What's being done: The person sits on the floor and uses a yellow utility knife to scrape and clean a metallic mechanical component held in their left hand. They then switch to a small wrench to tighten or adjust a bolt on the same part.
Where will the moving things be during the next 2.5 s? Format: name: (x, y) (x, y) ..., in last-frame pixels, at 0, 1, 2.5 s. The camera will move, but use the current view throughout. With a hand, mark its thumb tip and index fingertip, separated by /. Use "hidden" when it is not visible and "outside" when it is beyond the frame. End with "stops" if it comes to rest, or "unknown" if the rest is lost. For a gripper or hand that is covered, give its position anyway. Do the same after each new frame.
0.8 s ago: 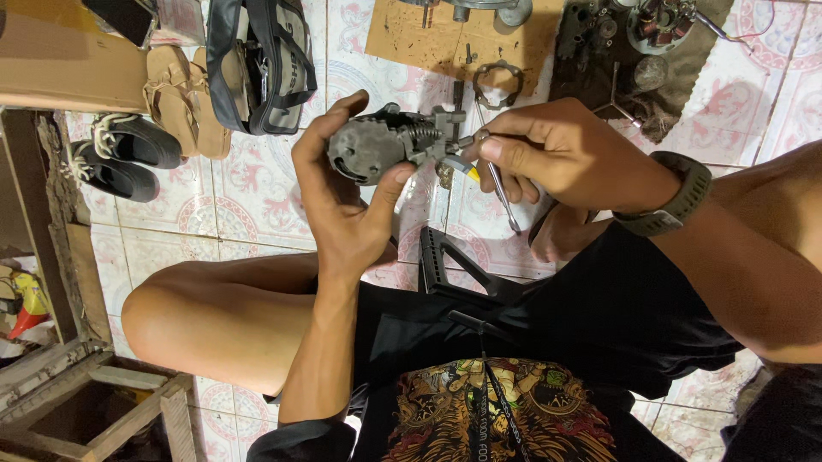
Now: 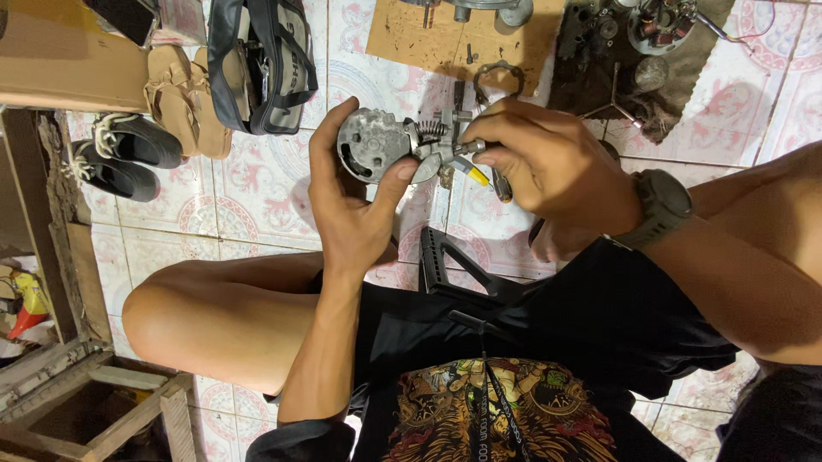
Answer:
small silver wrench: (501, 186) (509, 209) (514, 207)
left hand: (405, 161)/(349, 107) (417, 181)/(370, 137) (418, 177)/(365, 130)
right hand: (488, 153)/(469, 142) (479, 159)/(459, 182) (485, 155)/(468, 182)

